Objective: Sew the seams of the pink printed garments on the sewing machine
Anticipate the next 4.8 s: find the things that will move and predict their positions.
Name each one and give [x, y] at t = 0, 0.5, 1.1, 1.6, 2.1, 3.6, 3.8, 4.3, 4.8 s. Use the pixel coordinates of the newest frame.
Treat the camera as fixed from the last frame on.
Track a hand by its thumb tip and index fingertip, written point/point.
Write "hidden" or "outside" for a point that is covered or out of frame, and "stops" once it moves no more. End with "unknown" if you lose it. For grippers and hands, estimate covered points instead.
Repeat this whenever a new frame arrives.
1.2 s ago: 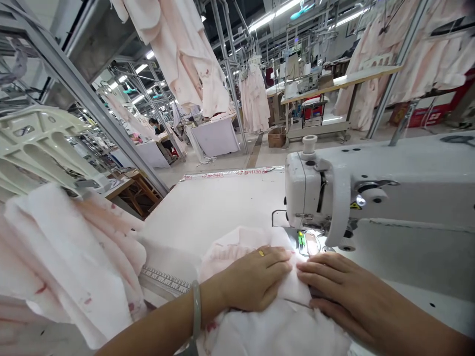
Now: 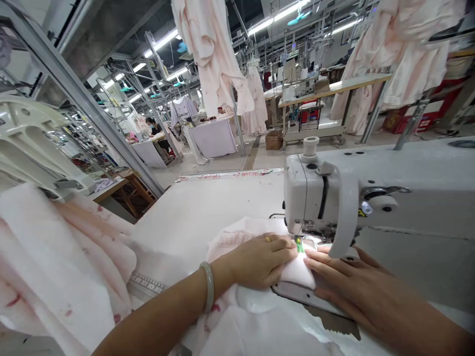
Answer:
flat pink curved fabric panel: [251, 249] [250, 243] [249, 237] [250, 235] [246, 231] [215, 218] [217, 215] stops
ruffled pink fabric panel: [263, 328] [263, 328] [263, 328] [263, 328] [263, 328] [253, 339] [267, 331] [275, 314] [265, 291]
left hand: [283, 265]/[298, 261] [289, 265]/[300, 265] [283, 257]/[299, 263] [286, 265]/[301, 267] [282, 255]/[298, 253] [246, 241]/[254, 233] [287, 312]/[298, 304] [286, 294]/[305, 284] [280, 264]/[296, 260]
right hand: [319, 284]/[301, 263] [318, 284]/[302, 265] [317, 282]/[299, 262] [318, 283]/[298, 267] [317, 279]/[305, 257] outside [330, 323]/[309, 309] [330, 327]/[308, 311] [319, 286]/[304, 285]

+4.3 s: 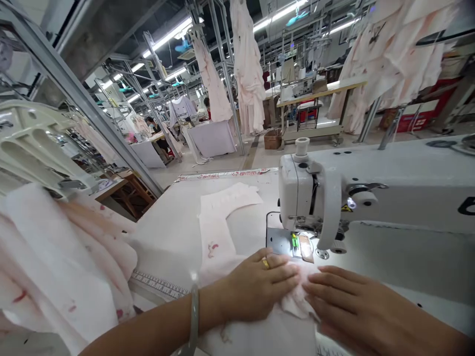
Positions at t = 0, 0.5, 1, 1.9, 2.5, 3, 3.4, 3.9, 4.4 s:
ruffled pink fabric panel: [271, 305] [262, 285] [261, 282] [263, 280] [263, 278] [262, 274] [262, 271] stops
left hand: [282, 287]/[300, 278] [276, 259]/[292, 255] [276, 255]/[291, 256] [279, 256]/[287, 260] [282, 265]/[297, 267] [284, 259]/[294, 256] [283, 257]/[294, 258] [272, 249]/[292, 247] [257, 227]/[261, 220]
right hand: [321, 315]/[302, 301] [312, 279]/[298, 278] [316, 288]/[299, 277] [316, 276]/[298, 267] [310, 275]/[298, 264] unknown

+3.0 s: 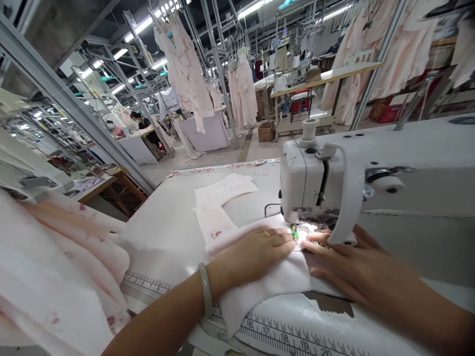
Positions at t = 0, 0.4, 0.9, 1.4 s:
left hand: [285, 253]/[296, 249] [284, 251]/[295, 251] [273, 243]/[293, 240] [256, 221]/[260, 214]

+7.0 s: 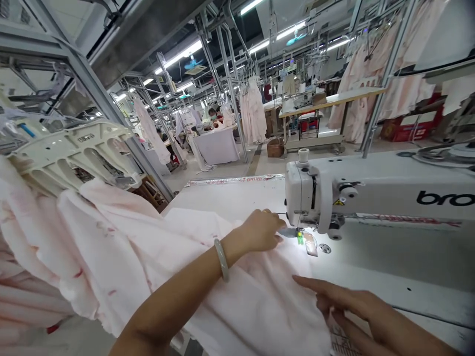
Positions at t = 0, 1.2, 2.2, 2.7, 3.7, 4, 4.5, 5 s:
large pink printed garment: [219, 282] [211, 262] [210, 263] [207, 268] [207, 266] [203, 266] [207, 264] [202, 259]
left hand: [277, 237]/[284, 232] [299, 252]/[295, 251] [294, 247]/[295, 244] [294, 245]/[295, 245] unknown
right hand: [328, 314]/[306, 282] [319, 274]/[303, 280] [319, 267]/[304, 266] [319, 266]/[301, 257] [320, 263]/[305, 246] [327, 314]/[326, 301] [339, 318]/[316, 323] [336, 290]/[311, 288]

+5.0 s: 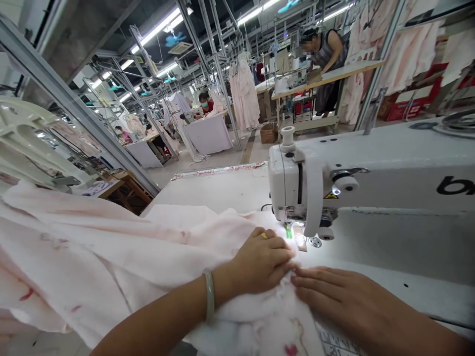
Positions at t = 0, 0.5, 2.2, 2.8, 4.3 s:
large pink printed garment: [174, 267] [177, 268] [180, 259] [178, 260] [176, 262]
left hand: [294, 264]/[293, 261] [271, 286]/[286, 266] [283, 270]/[292, 273] [285, 273]/[297, 271] [285, 259]/[296, 262]
right hand: [325, 300]/[297, 293] [318, 332]/[293, 330] [318, 293]/[301, 294] [319, 283]/[299, 285] [315, 261]/[289, 249]

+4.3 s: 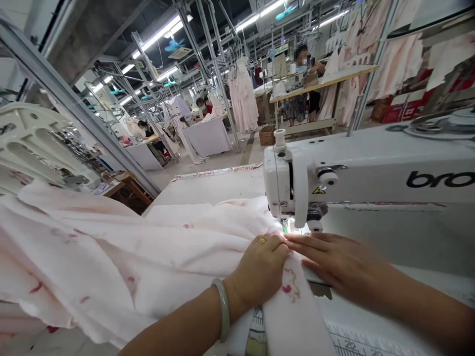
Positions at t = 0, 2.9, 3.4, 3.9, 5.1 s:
large pink printed garment: [178, 257] [181, 275] [179, 273] [183, 270] [194, 258]
left hand: [281, 254]/[291, 257] outside outside outside [286, 259]/[288, 249]

